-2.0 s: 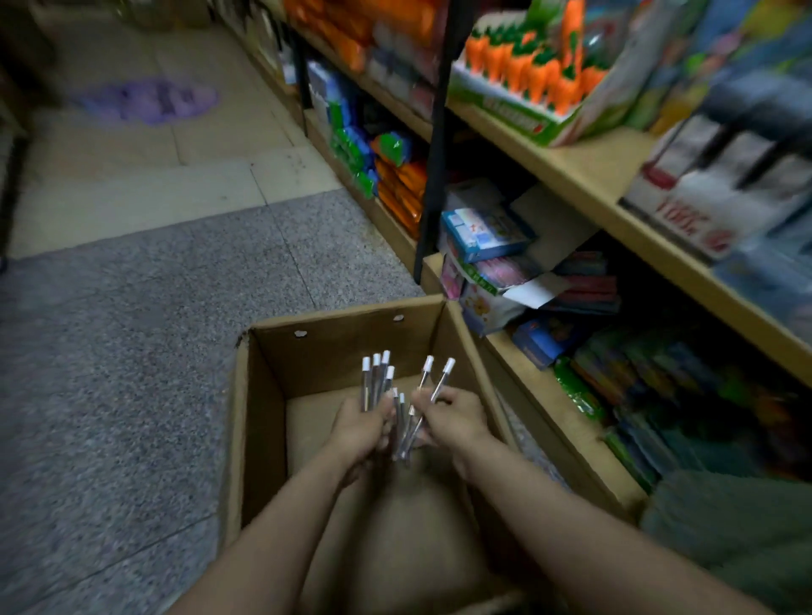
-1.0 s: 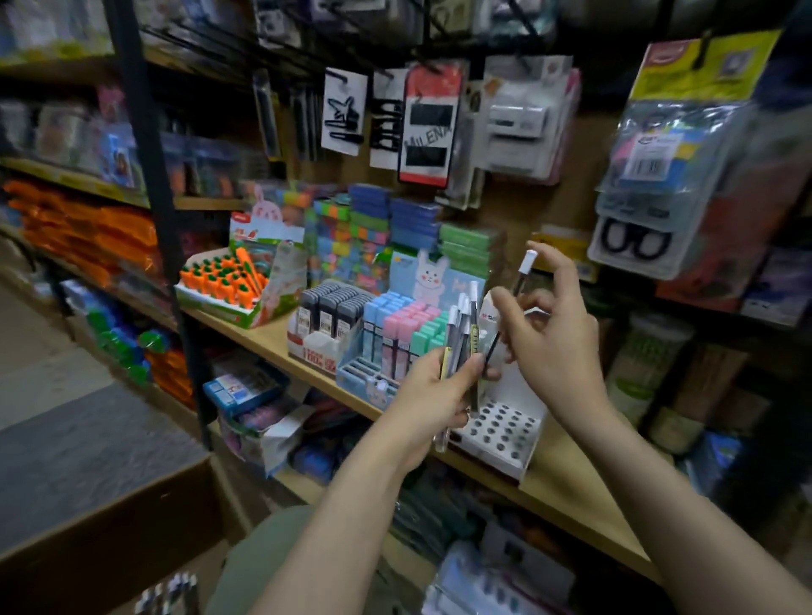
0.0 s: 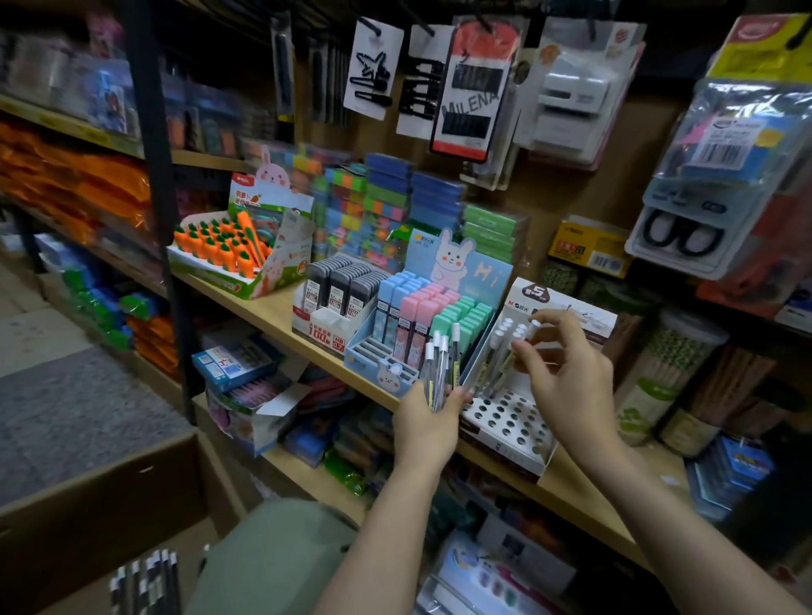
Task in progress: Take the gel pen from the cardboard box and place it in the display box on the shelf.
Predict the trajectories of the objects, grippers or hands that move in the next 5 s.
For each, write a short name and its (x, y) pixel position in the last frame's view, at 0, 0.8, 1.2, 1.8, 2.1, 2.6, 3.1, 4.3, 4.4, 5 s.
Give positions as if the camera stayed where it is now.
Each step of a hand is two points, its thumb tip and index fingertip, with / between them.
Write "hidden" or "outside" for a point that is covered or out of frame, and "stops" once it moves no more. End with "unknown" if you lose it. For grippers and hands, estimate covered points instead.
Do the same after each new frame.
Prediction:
bunch of white-capped gel pens: (439, 372) (437, 374) (476, 386) (449, 380) (448, 382) (460, 388) (429, 376) (449, 382) (452, 379) (429, 380)
white-capped gel pen: hidden hidden (519, 370) (533, 359) (523, 359) (521, 362) (521, 362) hidden hidden hidden
white-capped gel pen: hidden hidden hidden hidden hidden hidden (540, 354) (514, 366) (515, 367) hidden
left hand: (458, 381)/(455, 384) (465, 373)/(468, 381) (504, 386)/(507, 400) (464, 388)/(477, 382) (461, 389)/(477, 384) (484, 393)/(496, 401) (447, 385)/(465, 392) (461, 382)/(471, 390) (464, 383)/(477, 396) (444, 376)/(461, 374)
right hand: (514, 341)/(527, 320) (503, 354)/(513, 331) (522, 343)/(527, 308) (547, 340)/(554, 318) (533, 337)/(536, 320) (531, 347)/(540, 317) (552, 325)/(565, 310) (524, 346)/(529, 341) (523, 345)/(527, 339) (538, 323)/(547, 295)

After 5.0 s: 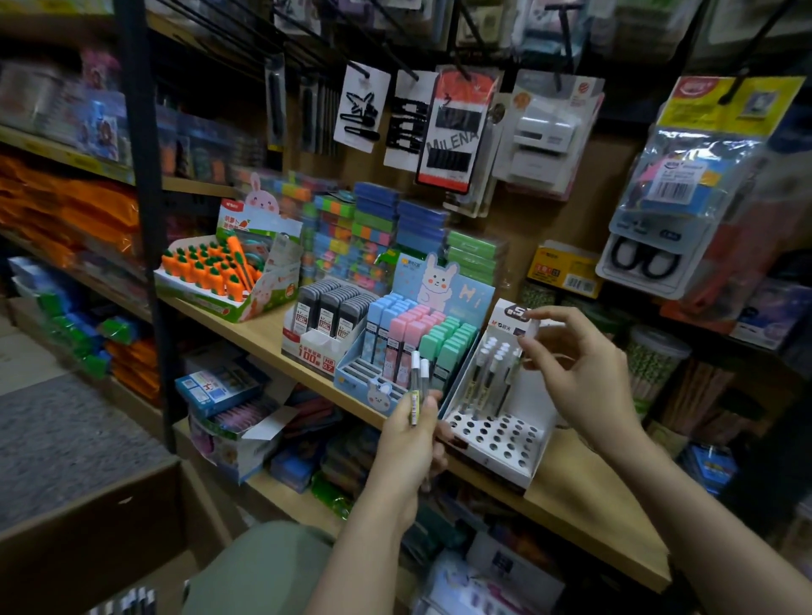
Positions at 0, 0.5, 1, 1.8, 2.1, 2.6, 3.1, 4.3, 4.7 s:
bunch of white-capped gel pens: (419, 398) (424, 399) (437, 407) (441, 411) (417, 414) (434, 399) (445, 402) hidden hidden
white-capped gel pen: (514, 361) (507, 381) (500, 384) hidden hidden hidden hidden hidden hidden
white-capped gel pen: hidden hidden hidden (477, 389) (510, 376) (512, 384) (501, 390) hidden hidden
left hand: (434, 393)/(449, 391) (438, 401)/(449, 390) (454, 411)/(466, 406) (470, 418)/(472, 401) (430, 402)/(446, 407) (438, 406)/(447, 395) (445, 417)/(444, 399) (489, 426)/(444, 400) (488, 428)/(447, 404)
right hand: (520, 342)/(527, 315) (516, 358)/(520, 335) (507, 366)/(514, 349) (478, 383)/(490, 351) (513, 359)/(526, 336) (520, 373)/(532, 348) (504, 378)/(514, 359) (543, 366)/(553, 348) (538, 355)/(547, 338)

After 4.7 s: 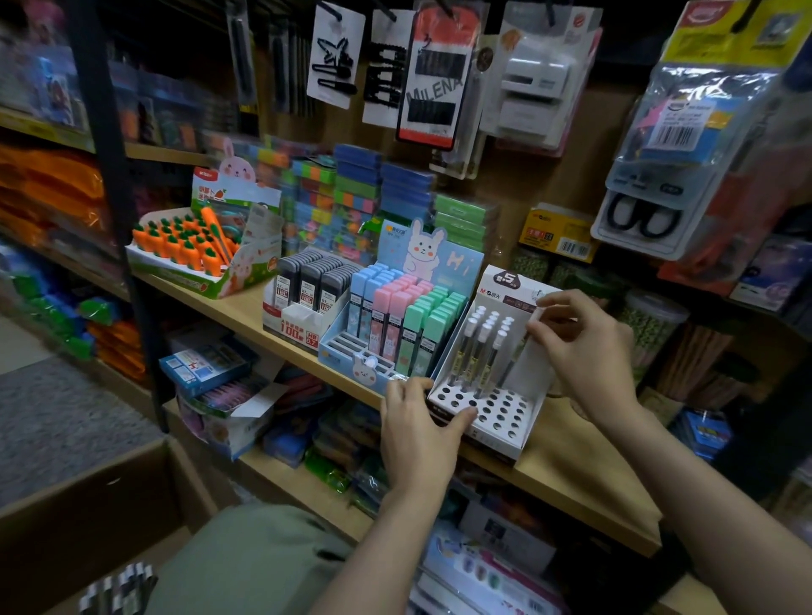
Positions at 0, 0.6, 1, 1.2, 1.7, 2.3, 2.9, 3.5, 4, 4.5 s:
bunch of white-capped gel pens: (118, 592) (118, 592) (118, 592) (118, 592) (118, 592) (61, 556) (79, 556) outside (190, 377) (432, 356)
white-capped gel pen: hidden hidden hidden hidden hidden hidden hidden hidden (286, 355) (538, 354)
left hand: (477, 400)/(435, 376) (475, 402)/(434, 381) (357, 375)/(353, 371) (211, 466)/(208, 462) outside outside outside (127, 577)/(140, 588) (235, 348)/(250, 348) (444, 341)/(454, 345)
right hand: (529, 323)/(538, 305) (521, 339)/(527, 315) (402, 345)/(397, 340) (204, 430)/(207, 434) (157, 604)/(174, 599) (144, 603)/(174, 566) (161, 600)/(174, 600) (129, 610)/(131, 613) (246, 362)/(259, 363) (532, 344)/(531, 335)

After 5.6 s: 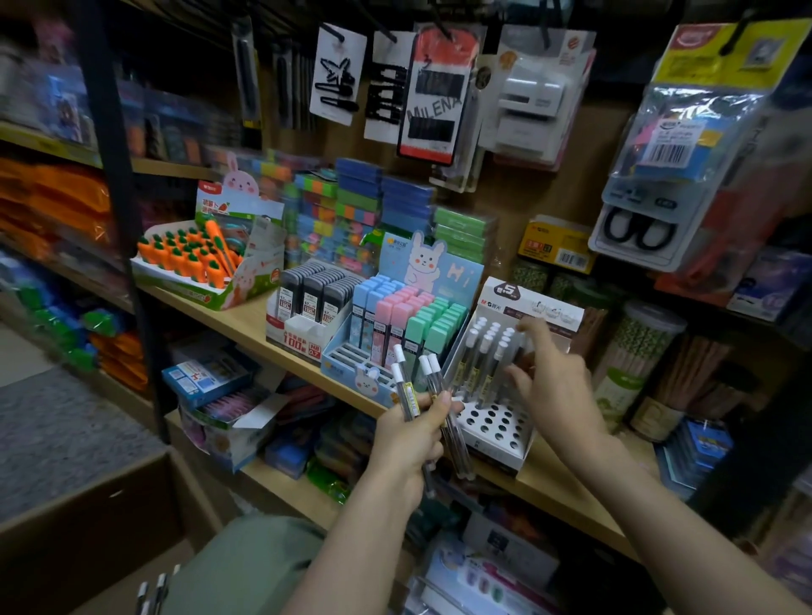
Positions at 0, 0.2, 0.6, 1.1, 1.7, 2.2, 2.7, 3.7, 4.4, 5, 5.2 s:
bunch of white-capped gel pens: (425, 408) (429, 408) (432, 412) (438, 404) (439, 412) (436, 412) (433, 417) (440, 419) (451, 420) (458, 409) (436, 403)
white-capped gel pen: hidden hidden hidden (488, 402) (516, 362) (508, 369) (507, 373) hidden hidden hidden hidden
white-capped gel pen: hidden hidden hidden hidden hidden hidden hidden hidden hidden (530, 377) (551, 356)
left hand: (447, 394)/(450, 400) (451, 398)/(452, 401) (456, 402)/(456, 404) (476, 398)/(472, 395) (455, 407)/(466, 402) (467, 406)/(468, 399) (465, 410)/(469, 403) (457, 408)/(467, 388) (473, 416)/(494, 414) (477, 408)/(495, 393) (452, 377)/(469, 372)
right hand: (506, 368)/(516, 326) (508, 367)/(513, 320) (511, 363)/(517, 334) (491, 373)/(489, 354) (527, 342)/(528, 322) (515, 355)/(512, 337) (519, 362)/(526, 332) (523, 352)/(529, 327) (505, 364)/(513, 336) (545, 358)/(552, 329) (566, 335)/(575, 314)

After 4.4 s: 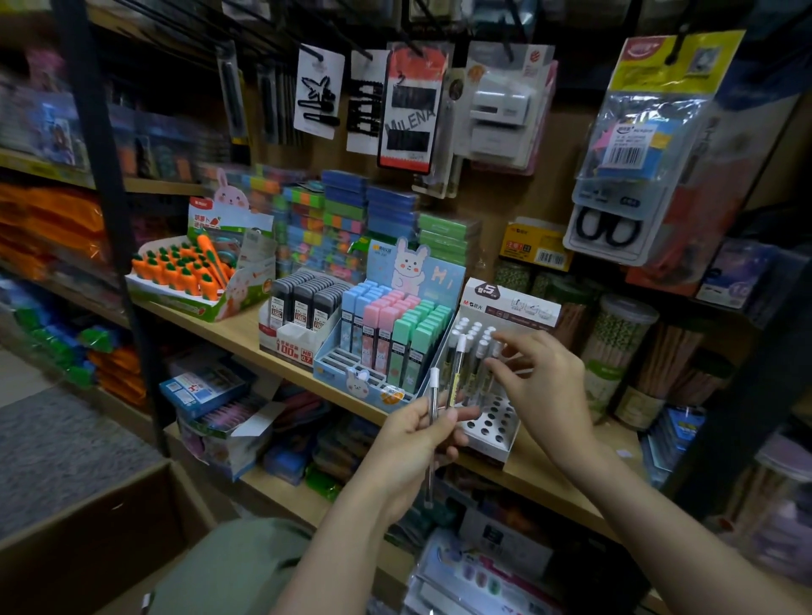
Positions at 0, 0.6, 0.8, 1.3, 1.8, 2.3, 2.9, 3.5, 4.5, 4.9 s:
bunch of white-capped gel pens: (436, 416) (443, 405) (423, 400) (434, 407) (445, 397) (456, 395) hidden hidden hidden hidden
white-capped gel pen: hidden (509, 371) (529, 351) (516, 360) (507, 362) (510, 367) hidden hidden hidden hidden
white-capped gel pen: hidden hidden hidden hidden hidden hidden (520, 364) (504, 369) hidden hidden
left hand: (457, 411)/(477, 407) (461, 403)/(478, 388) (436, 375)/(453, 370) (436, 402)/(441, 381) (452, 403)/(442, 383) (463, 409)/(455, 388) (490, 447)/(487, 415) (482, 444)/(483, 415) (220, 475)/(228, 482) outside
right hand: (487, 360)/(493, 333) (521, 352)/(527, 324) (542, 330)/(549, 309) (525, 335)/(529, 324) (518, 336)/(518, 334) (512, 342)/(525, 320) (523, 345)/(531, 323) (507, 351)/(515, 328) (215, 449)/(218, 454) (163, 597)/(163, 608)

